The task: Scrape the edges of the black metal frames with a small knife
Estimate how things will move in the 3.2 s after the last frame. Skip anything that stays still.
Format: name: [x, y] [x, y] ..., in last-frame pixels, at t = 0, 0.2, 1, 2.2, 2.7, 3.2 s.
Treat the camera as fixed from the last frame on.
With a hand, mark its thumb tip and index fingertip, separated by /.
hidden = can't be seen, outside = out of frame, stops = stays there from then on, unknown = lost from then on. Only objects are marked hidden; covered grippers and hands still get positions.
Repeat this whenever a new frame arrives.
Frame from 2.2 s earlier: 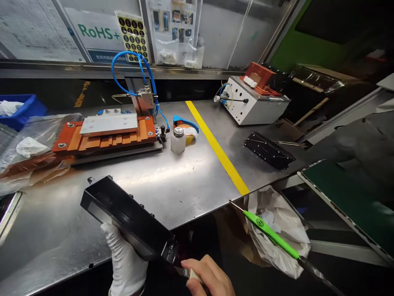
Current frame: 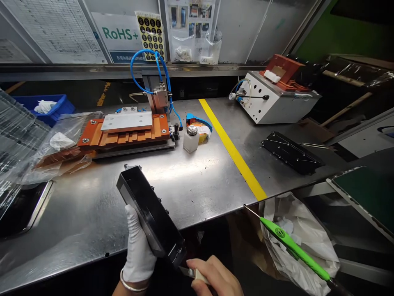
black metal frame: [151, 215] [143, 218] [161, 225] [164, 232] [166, 240] [169, 240]
small utility knife: hidden hidden [196, 275] [206, 273] [200, 264] [194, 255]
left hand: [132, 209]/[154, 199] [120, 216]/[144, 197] [149, 200]/[167, 207] [158, 204]/[173, 202] [156, 213]/[171, 217] [162, 219]/[176, 230]

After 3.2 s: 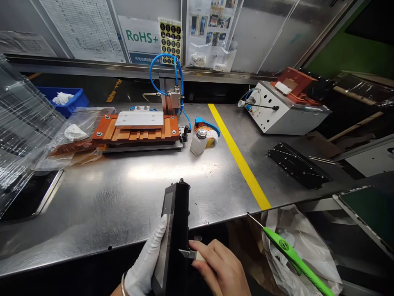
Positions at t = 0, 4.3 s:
black metal frame: [174, 238] [142, 255]
left hand: [169, 217]/[181, 229] [124, 250]/[145, 240]

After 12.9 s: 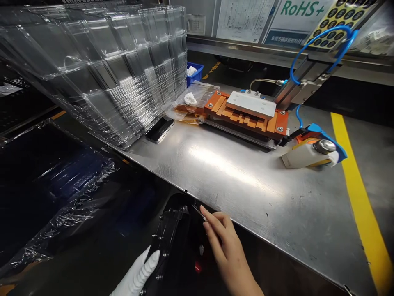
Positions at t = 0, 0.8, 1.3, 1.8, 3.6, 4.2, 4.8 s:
black metal frame: hidden [146, 236] [171, 252] [175, 258] [177, 256] [171, 239] [175, 242]
small utility knife: [204, 219] [210, 239] [213, 234] [212, 243] [215, 227] [207, 244] [206, 248]
right hand: [208, 225]/[201, 208] [213, 234]/[203, 236] [211, 237]/[202, 237] [199, 247]/[212, 254] [208, 232]/[204, 228] [206, 251]/[196, 249] [203, 253]/[199, 262]

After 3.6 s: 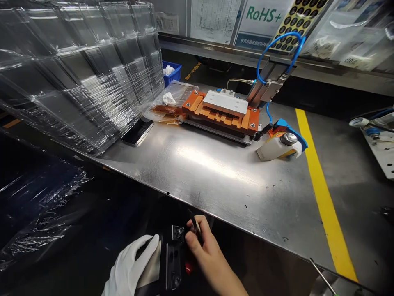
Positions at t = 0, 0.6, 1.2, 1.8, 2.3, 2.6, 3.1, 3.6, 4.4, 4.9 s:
black metal frame: [161, 263] [154, 247] [157, 249] [159, 249] [150, 241] [140, 243] [143, 245] [143, 245] [148, 245] [147, 241]
small utility knife: [196, 228] [190, 246] [188, 250] [192, 253] [191, 258] [189, 274] [186, 277] [202, 248] [202, 248] [206, 255]
left hand: [152, 268]/[152, 242] [146, 253]/[146, 228] [150, 256]/[152, 229] [155, 251]/[155, 228] [140, 247]/[155, 223] [130, 249]/[158, 223] [139, 242]/[168, 224] [137, 251]/[167, 226] [140, 249]/[173, 236] [141, 248]/[173, 233]
right hand: [188, 234]/[187, 230] [188, 253]/[180, 253] [185, 256]/[182, 266] [179, 272]/[190, 266] [182, 258]/[184, 267] [181, 255]/[175, 264] [185, 252]/[170, 270] [195, 251]/[190, 238] [200, 250]/[195, 237] [205, 252]/[195, 247]

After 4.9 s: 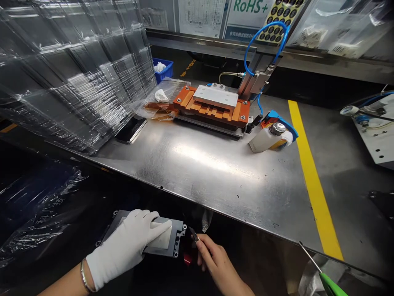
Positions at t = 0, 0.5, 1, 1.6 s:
small utility knife: [199, 243] [191, 254] [187, 255] [188, 256]
left hand: [136, 240]/[167, 225] [134, 234]/[159, 214] stops
right hand: [198, 241]/[190, 237] [186, 240]/[180, 249] [178, 239]/[175, 251] [179, 238]/[177, 251]

